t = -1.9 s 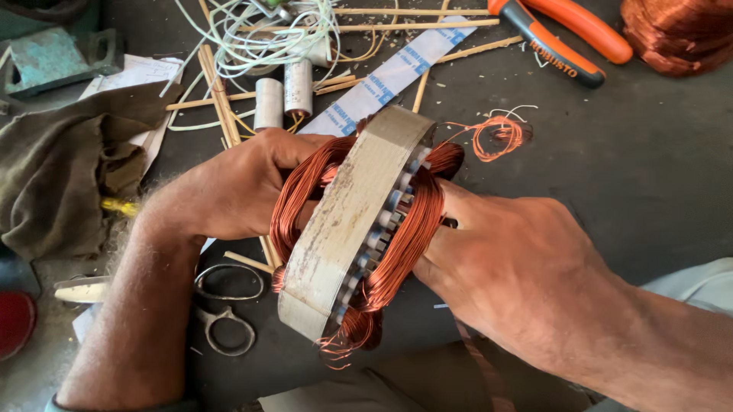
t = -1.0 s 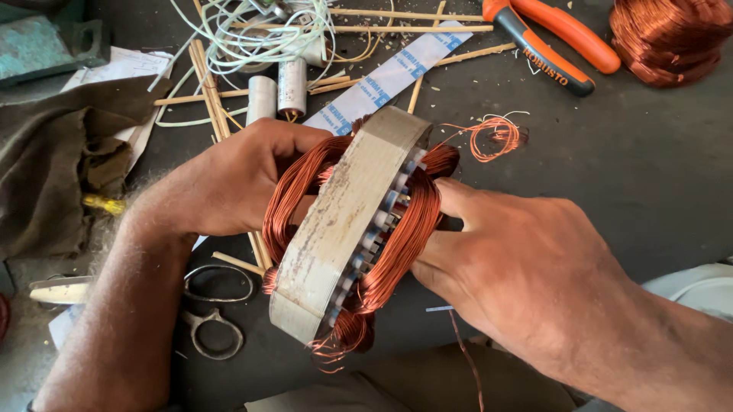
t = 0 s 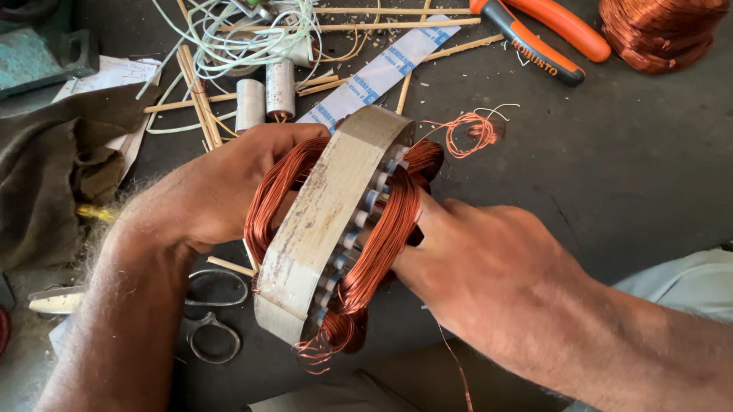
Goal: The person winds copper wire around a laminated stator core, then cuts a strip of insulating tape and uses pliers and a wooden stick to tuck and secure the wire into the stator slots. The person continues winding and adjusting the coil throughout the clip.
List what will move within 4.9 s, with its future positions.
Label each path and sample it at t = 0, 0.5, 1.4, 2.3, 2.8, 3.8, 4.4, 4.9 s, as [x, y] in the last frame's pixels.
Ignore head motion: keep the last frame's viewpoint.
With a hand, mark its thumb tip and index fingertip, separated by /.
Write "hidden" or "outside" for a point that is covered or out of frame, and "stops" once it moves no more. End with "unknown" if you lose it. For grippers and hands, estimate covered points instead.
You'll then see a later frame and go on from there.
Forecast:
stator core with copper windings: [334, 224] [343, 227] [354, 226] [346, 224] [340, 222] [330, 230] [335, 231] [348, 232]
left hand: [333, 207]/[354, 164] [338, 214]/[363, 174] [331, 232]/[346, 192] [322, 234]/[337, 202] [324, 224]/[328, 205] [328, 220]/[354, 171] [331, 229]/[347, 178] [330, 221]/[341, 185]
right hand: [426, 273]/[399, 248] [414, 288]/[420, 270] [413, 289]/[396, 253] [414, 285]/[397, 250] [413, 291]/[421, 269] [421, 294]/[431, 279] [428, 289]/[428, 271] [433, 291]/[420, 270]

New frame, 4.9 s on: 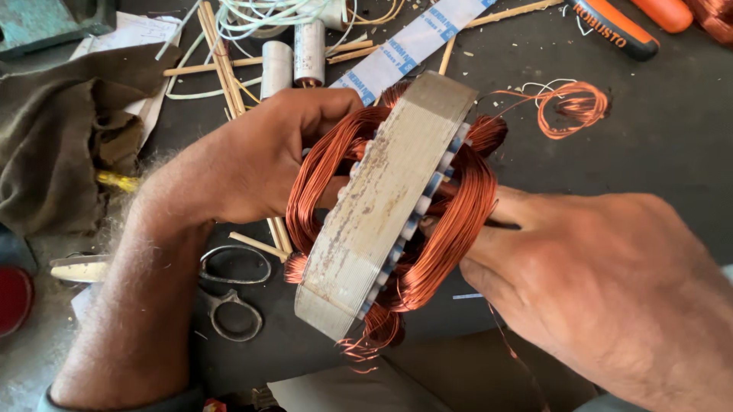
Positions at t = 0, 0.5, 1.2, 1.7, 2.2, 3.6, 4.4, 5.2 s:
stator core with copper windings: [387, 206] [379, 214] [361, 268] stops
metal scissors: [199, 288] [199, 288] [199, 288] [180, 268] [241, 374] [192, 382] [202, 369] [193, 376]
long white and blue insulating strip: [412, 44] [412, 44] [412, 44] [298, 155] [279, 171] [232, 224] [208, 250] [182, 277]
left hand: [368, 194]/[381, 155] [357, 231]/[384, 139] [55, 318]/[2, 331] [135, 310]/[57, 323] [118, 323]/[45, 332] [25, 382]/[63, 344] [30, 380]/[63, 342] [37, 376]/[70, 338]
right hand: [474, 276]/[460, 252] [465, 289]/[436, 251] outside [212, 354]/[228, 336] outside outside outside outside

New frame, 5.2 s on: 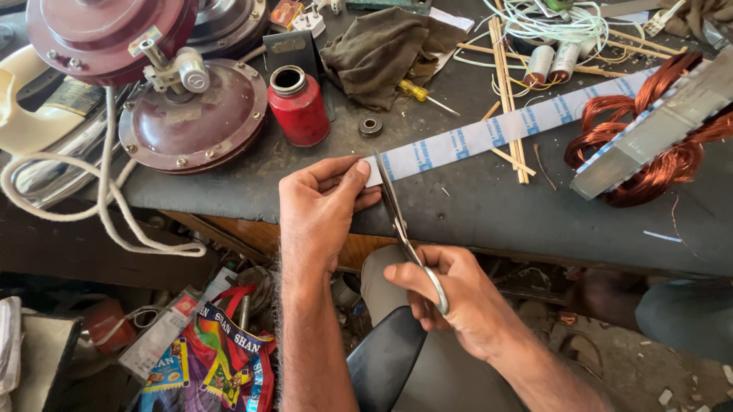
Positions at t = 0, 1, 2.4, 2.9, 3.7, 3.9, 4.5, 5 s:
metal scissors: [402, 231] [457, 141] [484, 248] [474, 252] [471, 250] [470, 250] [471, 249] [477, 208]
long white and blue insulating strip: [504, 128] [531, 172] stops
small white insulating paper piece: [370, 172] [424, 170] [448, 159] [463, 169] [463, 169] [462, 169] [463, 170] [447, 164]
left hand: [363, 163]/[367, 160] [406, 176]/[412, 168] [445, 169]/[436, 138] [462, 176]/[453, 148] [462, 178]/[453, 149] [463, 179]/[454, 149] [460, 178]/[454, 149] [438, 162]/[433, 149]
right hand: [395, 269]/[408, 283] [473, 203]/[473, 171] [461, 301]/[469, 313] [460, 301]/[468, 315] [460, 296]/[468, 314] [460, 298]/[471, 316] [458, 299]/[473, 319] [475, 272]/[476, 275]

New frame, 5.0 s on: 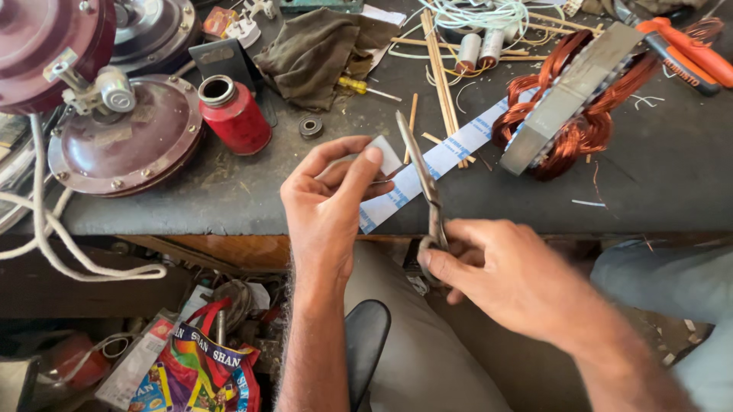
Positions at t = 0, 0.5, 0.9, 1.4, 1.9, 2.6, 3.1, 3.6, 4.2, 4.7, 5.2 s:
stator core with copper windings: [569, 100] [569, 100] [569, 100] [569, 100] [569, 100] [569, 100] [569, 100] [569, 100] [569, 100] [553, 96] [556, 94]
metal scissors: [431, 195] [362, 130] stops
small white insulating paper piece: [384, 154] [435, 200] [557, 236] [591, 244] [581, 235] [578, 230] [578, 228] [583, 233] [580, 128] hidden hidden
left hand: [372, 153]/[369, 141] [411, 202]/[407, 186] [545, 259]/[547, 220] [568, 257]/[577, 225] [553, 246]/[571, 222] [577, 242]/[576, 224] [576, 243]/[574, 233] [575, 238]/[572, 232] [499, 75]/[493, 57] [503, 101]/[500, 78] [508, 97]/[506, 77]
right hand: [425, 256]/[429, 260] [468, 189]/[430, 190] [574, 245]/[560, 226] [606, 265]/[601, 224] [614, 243]/[606, 220] [597, 242]/[576, 225] [594, 243]/[580, 238] [596, 245]/[574, 226] [581, 143]/[593, 121] [557, 144]/[566, 117] [569, 149]/[570, 119]

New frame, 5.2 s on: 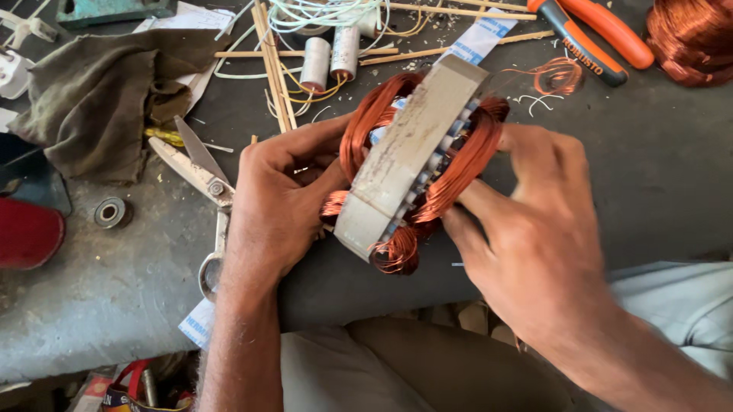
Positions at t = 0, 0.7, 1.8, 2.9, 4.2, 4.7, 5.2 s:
stator core with copper windings: [412, 158] [414, 155] [410, 163] [398, 165] [436, 204] stops
short wooden stick: [253, 141] [253, 141] [253, 141] [253, 141] [253, 141] [267, 161] [173, 115]
left hand: [359, 153]/[359, 116] [365, 155]/[367, 124] [390, 169]/[391, 133] [369, 154]/[381, 103] [145, 329]/[147, 336] [258, 197]/[232, 195] [163, 158]/[175, 147]
right hand: [450, 216]/[444, 182] [446, 209]/[446, 171] [446, 212]/[450, 175] [444, 235]/[443, 206] [599, 98]/[603, 77] [606, 101]/[608, 87] outside

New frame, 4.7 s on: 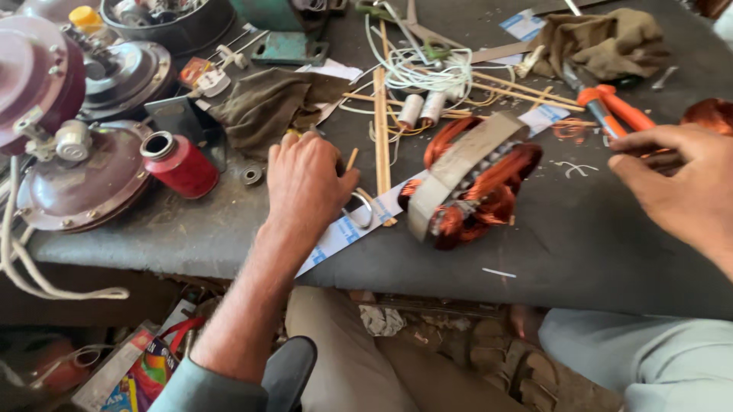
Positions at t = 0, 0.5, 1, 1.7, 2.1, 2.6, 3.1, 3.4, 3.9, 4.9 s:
short wooden stick: [350, 161] [326, 109] [482, 277] [330, 187] [306, 187] [343, 208] [345, 206] [349, 212] [357, 219] [360, 220]
orange-handled pliers: [604, 105] [604, 105] [604, 105] [604, 105] [596, 95] [670, 90] [409, 365] [361, 304] [345, 290] [349, 286]
left hand: [351, 170]/[334, 165] [336, 112]/[337, 112] [500, 285]/[500, 269] [285, 222]/[292, 211] [271, 221]/[273, 212] [302, 232]/[302, 223] [302, 233]/[311, 224] [297, 236]/[307, 225] [294, 239]/[309, 230] [308, 241]/[315, 229]
right hand: [613, 155]/[617, 146] [677, 141]/[688, 113] [529, 313]/[508, 289] [583, 232]/[592, 224] [596, 116]/[619, 111] [651, 79]/[615, 101] [397, 401]/[381, 393] [359, 330]/[346, 313] [338, 309]/[328, 298] [336, 305]/[330, 295]

